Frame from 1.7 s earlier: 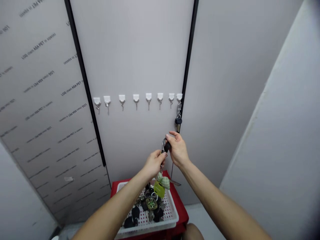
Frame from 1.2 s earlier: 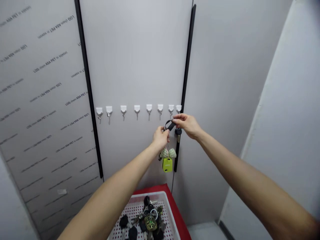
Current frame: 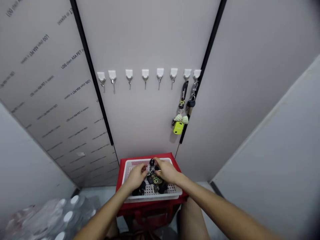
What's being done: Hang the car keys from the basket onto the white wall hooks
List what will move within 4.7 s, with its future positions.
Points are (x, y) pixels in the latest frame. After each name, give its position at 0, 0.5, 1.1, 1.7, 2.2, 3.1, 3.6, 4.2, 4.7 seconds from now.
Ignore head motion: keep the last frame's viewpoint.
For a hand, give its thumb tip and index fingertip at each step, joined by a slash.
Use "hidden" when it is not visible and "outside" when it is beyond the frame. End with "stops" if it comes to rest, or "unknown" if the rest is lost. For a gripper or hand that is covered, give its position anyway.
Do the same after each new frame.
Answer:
black and silver keys on ring: (152, 163) (148, 160) (158, 135) (172, 89) (171, 93) stops
key bunch with brass-green charm: (157, 179) (157, 179) (157, 179) (157, 179) (157, 179) (154, 174) (154, 150) (157, 122) (158, 120)
left hand: (146, 171)/(148, 166) (148, 168)/(150, 160) (162, 138)/(161, 130) (172, 94)/(171, 88) (160, 128)/(160, 123) (157, 179)/(158, 173) (155, 145)/(157, 149) (156, 114)/(160, 116) (156, 111)/(158, 112)
right hand: (156, 171)/(153, 161) (151, 161)/(150, 162) (160, 126)/(159, 129) (178, 79)/(178, 76) (176, 106)/(174, 100) (157, 165)/(154, 165) (159, 136)/(160, 138) (159, 113)/(156, 113) (160, 107)/(163, 111)

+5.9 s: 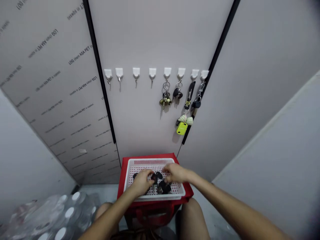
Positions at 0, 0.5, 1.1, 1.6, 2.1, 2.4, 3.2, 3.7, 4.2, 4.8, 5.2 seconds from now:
black fob and key set: (157, 177) (156, 180) (150, 157) (155, 152) (155, 133) (154, 99) (151, 94) stops
bunch of black-headed keys: (165, 188) (165, 188) (165, 188) (165, 188) (165, 188) (165, 188) (165, 188) (162, 188) (156, 183) (152, 169) (150, 170)
left hand: (153, 180)/(154, 172) (152, 187)/(155, 178) (150, 162)/(149, 160) (153, 154)/(154, 151) (146, 141)/(150, 137) (143, 107)/(144, 100) (149, 151)/(153, 148) (157, 194)/(160, 187) (151, 191)/(154, 183) (151, 168)/(153, 164) (151, 162)/(151, 163)
right hand: (164, 176)/(160, 171) (163, 184)/(160, 181) (157, 160)/(156, 157) (157, 149)/(157, 155) (155, 127)/(157, 129) (154, 91)/(155, 93) (158, 137)/(152, 130) (167, 196)/(161, 191) (158, 191)/(154, 186) (152, 172)/(150, 169) (151, 168)/(152, 168)

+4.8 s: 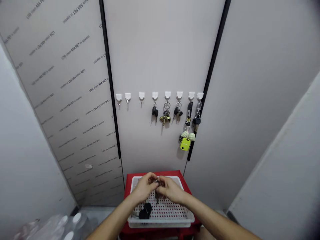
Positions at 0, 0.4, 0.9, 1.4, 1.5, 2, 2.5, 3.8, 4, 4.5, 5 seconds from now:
bunch of black-headed keys: (157, 187) (155, 187) (156, 186) (156, 184) (156, 184) (155, 187) (158, 168) (146, 154) (145, 132) (140, 107) (142, 110)
left hand: (156, 185)/(157, 181) (155, 178)/(156, 180) (155, 180)/(157, 177) (153, 181)/(156, 169) (153, 181)/(156, 169) (153, 183)/(156, 169) (155, 173)/(156, 163) (145, 155)/(145, 149) (137, 137)/(136, 129) (137, 115)/(140, 106) (139, 121)/(141, 112)
right hand: (157, 190)/(155, 187) (156, 185)/(157, 185) (157, 181)/(156, 177) (157, 185)/(154, 177) (157, 185)/(154, 176) (155, 188)/(153, 183) (156, 167)/(159, 170) (148, 154)/(147, 156) (147, 128)/(146, 131) (139, 102)/(139, 105) (145, 105)/(142, 105)

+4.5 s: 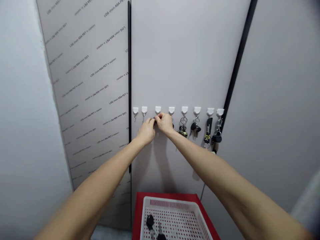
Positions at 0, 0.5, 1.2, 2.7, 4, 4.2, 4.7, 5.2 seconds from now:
pair of black car keys: (161, 237) (161, 237) outside (145, 134) (143, 126) stops
single black-headed car key: (150, 222) (150, 222) (150, 222) (150, 222) (150, 222) (150, 222) (149, 217) (135, 149)
left hand: (153, 130)/(156, 121) (155, 137)/(157, 127) (151, 211)/(156, 203) (140, 135)/(141, 132) (143, 166)/(146, 162) (144, 206)/(149, 202) (147, 212)/(152, 204) (136, 151)/(138, 145)
right hand: (156, 117)/(156, 119) (162, 120)/(158, 120) outside/(156, 237) (147, 131)/(144, 131) (147, 157)/(144, 154) (155, 210)/(152, 210) (151, 218)/(149, 218) (137, 143)/(139, 148)

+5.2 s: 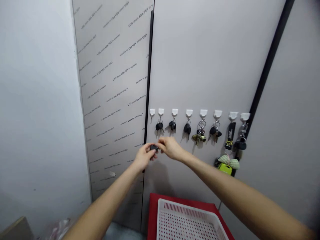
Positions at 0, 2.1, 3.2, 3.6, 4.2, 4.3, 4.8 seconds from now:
key bunch with brass-green charm: (199, 135) (199, 135) (195, 131) (196, 168) (185, 223) stops
pair of black car keys: (159, 127) (159, 127) (155, 114) (155, 118) (159, 122) (157, 123) (156, 111)
single black-headed car key: (154, 149) (165, 128) (155, 116) (155, 119) (157, 122) (158, 125) (165, 142)
left hand: (155, 150)/(156, 145) (172, 135)/(163, 123) (157, 112)/(157, 114) (158, 114)/(158, 116) (159, 117)/(161, 119) (159, 118)/(161, 120) (152, 114)/(154, 114)
right hand: (156, 143)/(157, 148) (239, 148)/(251, 130) (208, 114)/(207, 115) (201, 160)/(199, 163) (169, 121)/(172, 119) (163, 121)/(168, 118) (162, 108)/(158, 107)

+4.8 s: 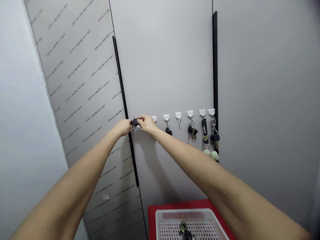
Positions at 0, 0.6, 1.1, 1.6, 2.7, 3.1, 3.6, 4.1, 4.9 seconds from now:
black car keys with metal clasp: (214, 135) (214, 135) (214, 135) (214, 135) (214, 135) (217, 132) (221, 128) (210, 156) outside
lanyard keychain with green tag: (207, 148) (207, 148) (207, 148) (207, 148) (221, 150) (229, 132) (236, 151) (239, 174) (215, 238)
black and silver keys on ring: (192, 131) (192, 131) (192, 131) (192, 131) (192, 131) (195, 125) (199, 150) (179, 227) hidden
black fob and key set: (169, 131) (169, 131) (166, 130) (169, 125) outside outside outside outside hidden
pair of black car keys: (135, 123) (177, 234) (177, 234) (177, 234) (177, 234) hidden hidden hidden hidden
single black-headed car key: (146, 153) (159, 178) hidden hidden hidden hidden hidden hidden hidden
left hand: (132, 127)/(133, 127) (155, 166)/(160, 163) (160, 139)/(152, 130) (154, 128)/(154, 122) (189, 163)/(185, 158) (196, 124)/(196, 126) (201, 148)/(200, 154) (182, 227)/(184, 228) (176, 159)/(185, 179)
right hand: (138, 120)/(136, 120) (174, 169)/(170, 166) (171, 126)/(169, 127) (169, 117)/(166, 118) (209, 139)/(207, 136) (219, 111)/(214, 115) (222, 128)/(221, 132) (208, 142)/(209, 143) (196, 153)/(199, 171)

